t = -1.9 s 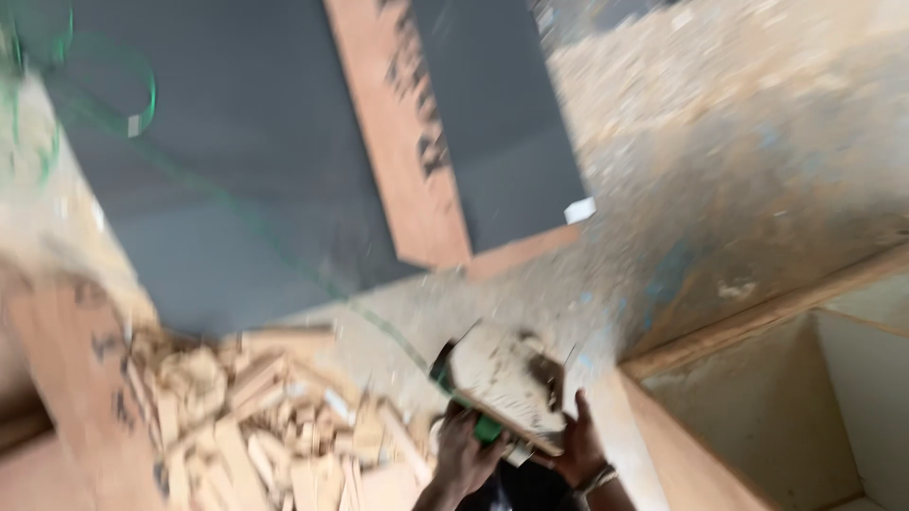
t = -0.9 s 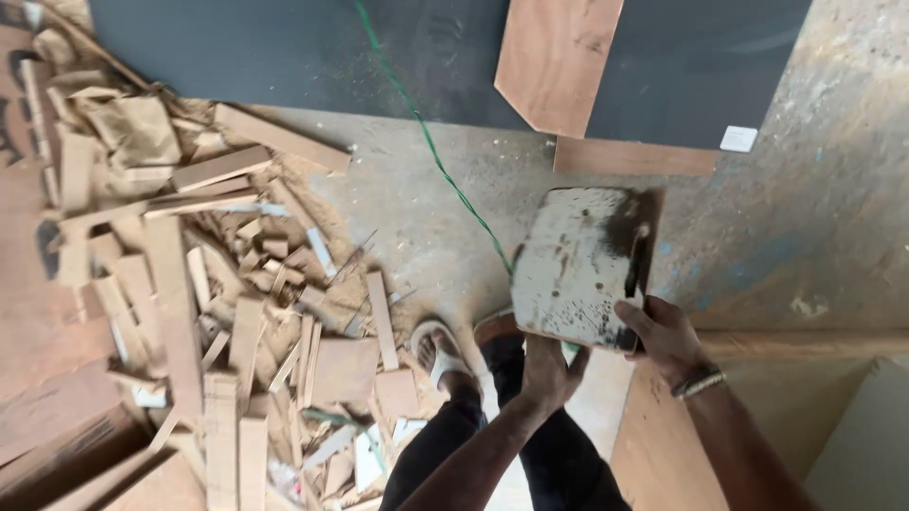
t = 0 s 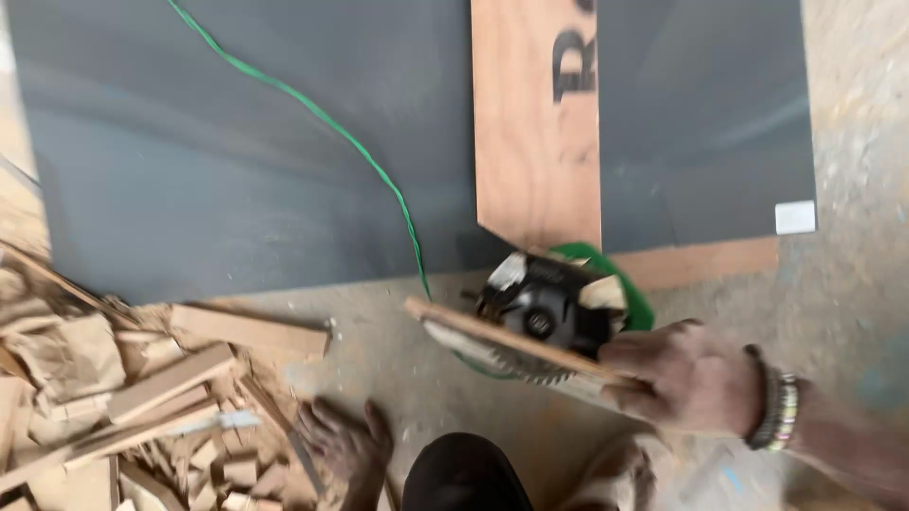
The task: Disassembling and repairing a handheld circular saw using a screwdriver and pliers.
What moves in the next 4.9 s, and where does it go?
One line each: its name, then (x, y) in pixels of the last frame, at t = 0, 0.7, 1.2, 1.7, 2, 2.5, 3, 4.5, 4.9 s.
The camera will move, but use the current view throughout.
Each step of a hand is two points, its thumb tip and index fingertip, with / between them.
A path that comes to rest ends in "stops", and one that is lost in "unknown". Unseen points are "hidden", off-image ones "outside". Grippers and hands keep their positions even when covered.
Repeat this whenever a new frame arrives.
green circular saw with plywood base: (540, 319) (562, 325) (582, 329) (574, 321) (577, 296) (568, 286) (567, 334) (573, 324) (574, 322)
left hand: (368, 394)/(306, 394) (368, 372)/(311, 367) (510, 398)/(486, 347) (485, 326)/(474, 314) (501, 347)/(474, 324) (488, 339)/(464, 320) (490, 394)/(468, 357) (501, 377)/(474, 342) (501, 378)/(477, 345)
right hand: (618, 388)/(623, 376) (634, 376)/(627, 355) (657, 336)/(652, 321) (660, 338)/(668, 319) (653, 321)/(663, 286) (635, 325)/(653, 288) (669, 441)/(672, 408) (661, 365)/(661, 325) (679, 351)/(670, 347)

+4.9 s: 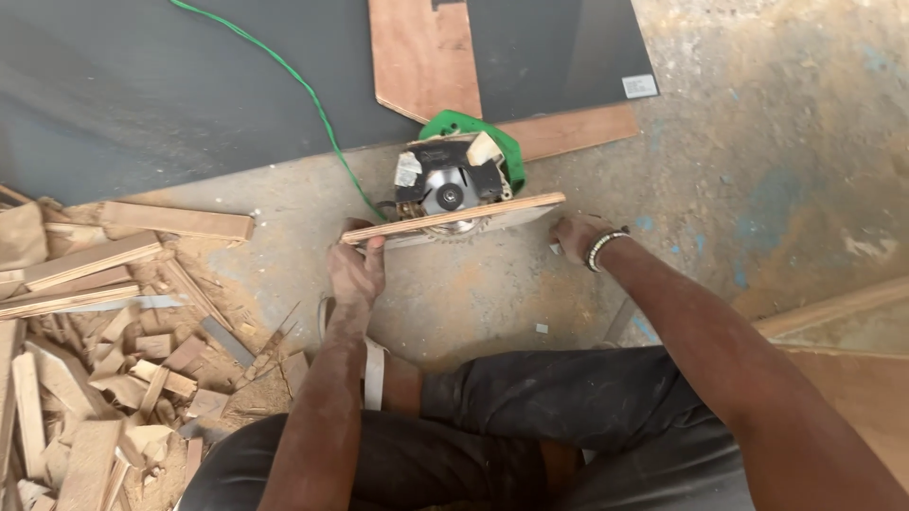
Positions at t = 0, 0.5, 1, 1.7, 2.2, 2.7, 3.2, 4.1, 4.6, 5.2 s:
right hand: (566, 245)/(560, 246) (556, 244)/(562, 236) (541, 243)/(549, 240) (553, 241)/(542, 233) (554, 245)/(555, 242) (552, 231)/(544, 215) (559, 227)/(550, 208) (550, 227)/(545, 212) (554, 238)/(543, 216) (548, 231)/(535, 217)

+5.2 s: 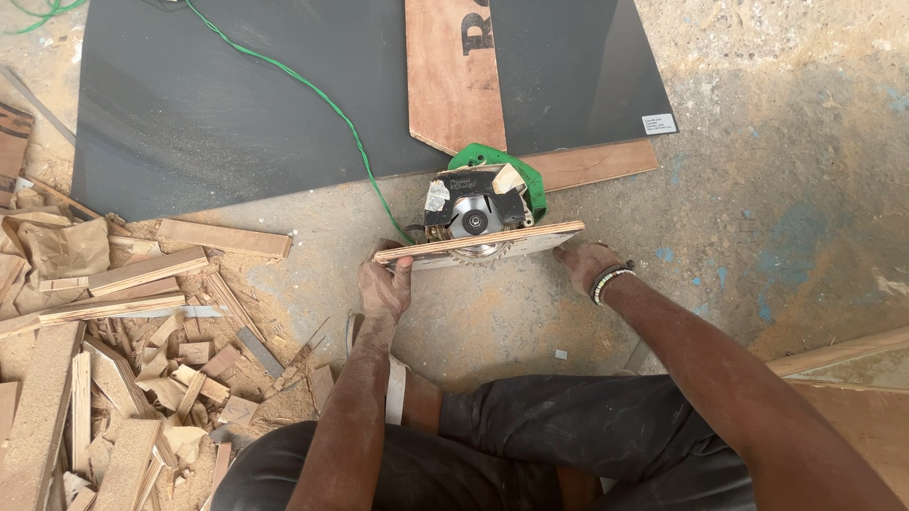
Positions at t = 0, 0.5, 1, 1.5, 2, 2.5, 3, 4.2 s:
right hand: (571, 263)/(558, 249) (564, 268)/(565, 255) (562, 274)/(564, 256) (570, 279)/(567, 258) (572, 271)/(571, 244) (572, 268)/(573, 250) (578, 268)/(564, 257) (578, 271)/(572, 266)

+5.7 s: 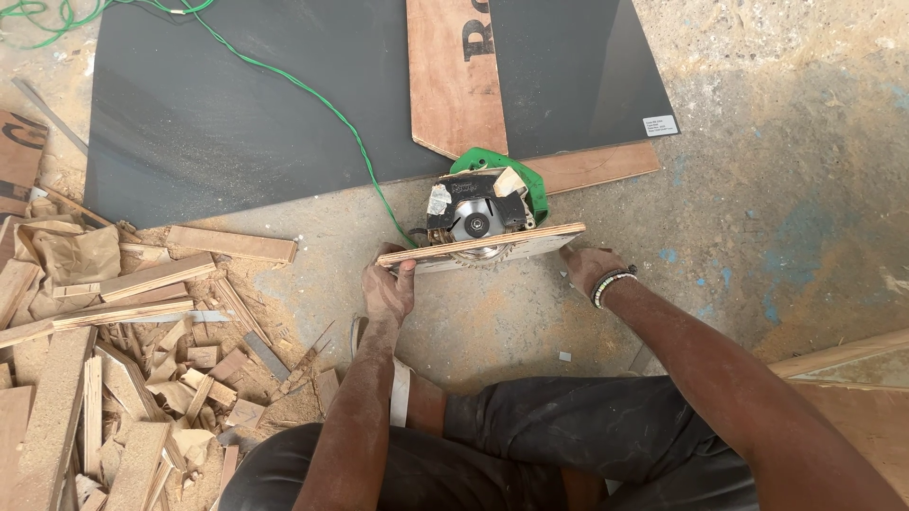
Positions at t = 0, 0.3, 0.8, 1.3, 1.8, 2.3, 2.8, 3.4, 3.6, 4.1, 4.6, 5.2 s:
green circular saw with plywood base: (479, 217) (480, 218) (480, 218) (481, 217) (485, 215) (455, 204) (457, 213) (458, 210) (457, 209) (461, 208) (471, 211) (469, 211)
right hand: (569, 261)/(573, 258) (572, 259)/(582, 264) (573, 263)/(576, 264) (572, 264)/(576, 258) (580, 271)/(577, 269) (559, 262)/(564, 262) (551, 259)/(555, 262) (553, 258)/(557, 259) (555, 260)/(558, 262) (555, 257)/(561, 263) (556, 264)/(562, 267) (561, 267)/(565, 271)

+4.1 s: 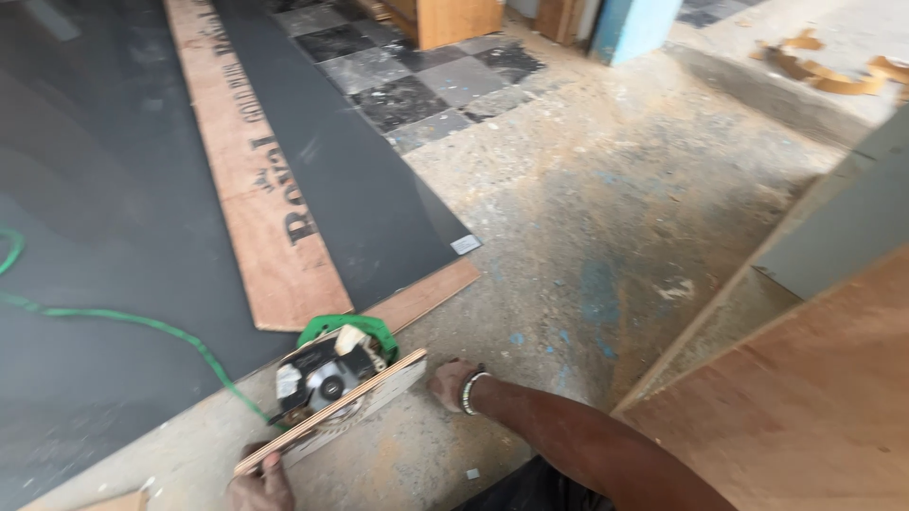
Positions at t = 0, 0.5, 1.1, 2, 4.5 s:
left hand: (275, 445)/(269, 445) (286, 446)/(277, 447) (285, 447)/(274, 448) (287, 443)/(277, 444) (286, 427)/(280, 425)

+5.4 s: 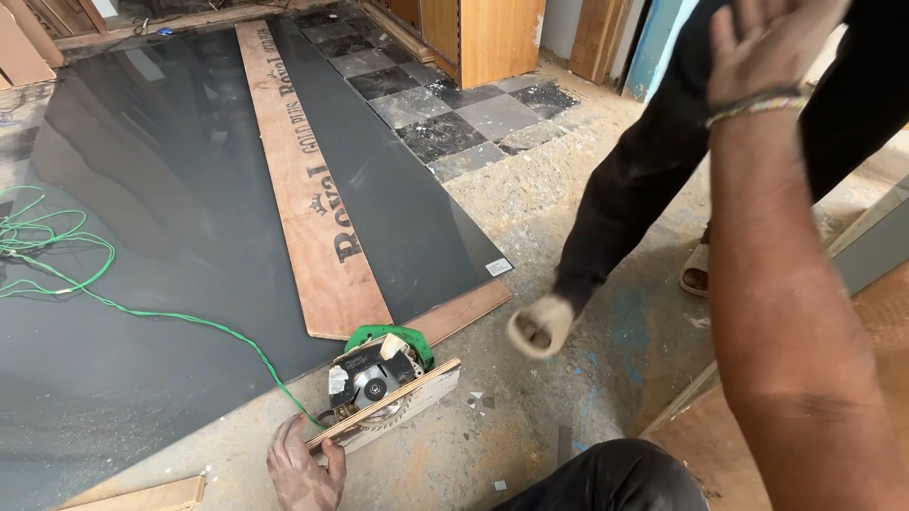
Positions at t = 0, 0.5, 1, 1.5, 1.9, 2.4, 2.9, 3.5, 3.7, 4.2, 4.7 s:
green circular saw with plywood base: (378, 383) (381, 388) (379, 385) (378, 386) (379, 383) (379, 386) (379, 386) (384, 386) (380, 384) (369, 403) (381, 383)
teal spare saw blade: hidden (629, 50) (590, 178) (547, 317) (446, 498) (440, 482) stops
green-handled screwdriver with yellow shaft: hidden (751, 92) (638, 211) outside (393, 494) (401, 470) (419, 498) stops
red-handled pincer pliers: hidden hidden (617, 146) (520, 374) (474, 497) (493, 483) (508, 458) (560, 287) (449, 306) (359, 351) (412, 324)
left hand: (326, 440)/(298, 417) (332, 444)/(309, 418) (327, 446)/(309, 420) (330, 442)/(312, 420) (332, 442)/(318, 421) (329, 445)/(319, 428) (328, 446)/(320, 427) (331, 445)/(322, 429) (331, 445)/(322, 428) (361, 434)/(334, 430) (360, 431)/(332, 428)
right hand: outside outside (703, 71)/(649, 87) (530, 351)/(512, 366) (477, 470)/(445, 456) (494, 473)/(467, 455) (513, 454)/(516, 444) (565, 289)/(541, 293) (478, 256)/(439, 254) (396, 313)/(353, 295) (406, 308)/(400, 291)

